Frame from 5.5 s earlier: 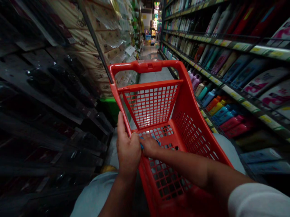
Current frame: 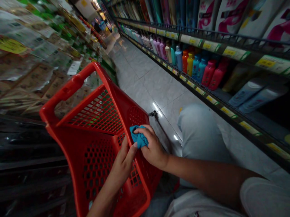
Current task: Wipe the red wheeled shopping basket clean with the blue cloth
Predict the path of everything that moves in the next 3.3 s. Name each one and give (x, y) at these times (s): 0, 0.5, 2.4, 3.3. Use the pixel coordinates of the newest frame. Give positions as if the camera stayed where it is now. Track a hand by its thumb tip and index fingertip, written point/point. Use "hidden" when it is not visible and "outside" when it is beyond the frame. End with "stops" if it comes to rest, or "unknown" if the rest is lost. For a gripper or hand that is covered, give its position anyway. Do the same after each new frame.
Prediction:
red wheeled shopping basket: (106, 142) (107, 137) (109, 131) (94, 132)
blue cloth: (138, 136) (134, 114) (155, 122) (146, 85)
left hand: (137, 143)/(136, 132) (129, 166)/(124, 148) (115, 144)/(117, 135) (120, 141)/(121, 125)
right hand: (143, 144)/(135, 133) (138, 121)/(132, 111) (155, 120)/(153, 112) (149, 85)/(137, 67)

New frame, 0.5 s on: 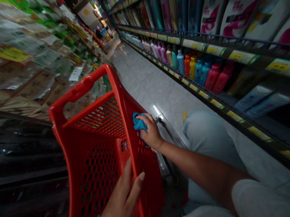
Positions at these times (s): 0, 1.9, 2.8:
red wheeled shopping basket: (111, 148) (113, 141) (99, 146)
blue cloth: (140, 122) (160, 129) (158, 96)
left hand: (136, 181)/(129, 159) (120, 156)/(121, 145) (128, 155)/(128, 136)
right hand: (143, 129)/(137, 119) (160, 126)/(157, 118) (161, 94)/(149, 76)

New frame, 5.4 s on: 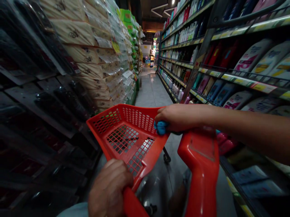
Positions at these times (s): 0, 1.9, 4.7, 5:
red wheeled shopping basket: (143, 151) (168, 138) (157, 132) (133, 128)
blue cloth: hidden (205, 130) (154, 143) (154, 138)
left hand: (119, 184)/(132, 192) (198, 157)/(188, 138) (165, 133)/(155, 128) (153, 122)/(144, 126)

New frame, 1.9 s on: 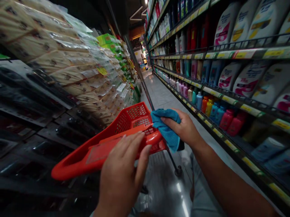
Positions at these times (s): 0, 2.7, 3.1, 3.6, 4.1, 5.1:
red wheeled shopping basket: (125, 142) (136, 136) (123, 137) (123, 142) (122, 145) (130, 136)
blue cloth: (167, 125) (154, 143) (153, 138) (159, 133) (156, 146) (173, 137)
left hand: (151, 150)/(148, 136) (141, 135)/(137, 132) (141, 126)/(136, 131) (137, 134)/(134, 139) (137, 138)/(134, 142) (145, 139)/(140, 140)
right hand: (160, 121)/(159, 119) (154, 147)/(155, 138) (152, 142)/(152, 132) (158, 134)/(160, 126) (158, 153)/(158, 143) unknown

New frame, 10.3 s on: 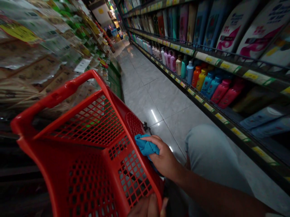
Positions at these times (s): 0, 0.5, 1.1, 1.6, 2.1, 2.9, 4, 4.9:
red wheeled shopping basket: hidden hidden (95, 150) (88, 134) (88, 152) (96, 166) (79, 176) (92, 173)
blue cloth: (146, 145) (160, 171) (145, 140) (115, 101) (124, 104) (79, 109) (104, 132) (129, 134)
right hand: (149, 153)/(140, 141) (162, 177)/(152, 168) (148, 144)/(138, 133) (120, 106)/(115, 97) (125, 103)/(118, 96) (80, 111)/(77, 106) (109, 132)/(103, 132) (129, 138)/(128, 136)

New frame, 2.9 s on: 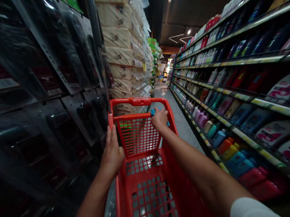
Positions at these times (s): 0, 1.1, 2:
blue cloth: (155, 113) (148, 138) (159, 154)
right hand: (156, 116)/(154, 111) (151, 141)/(146, 138) (158, 159)/(155, 156)

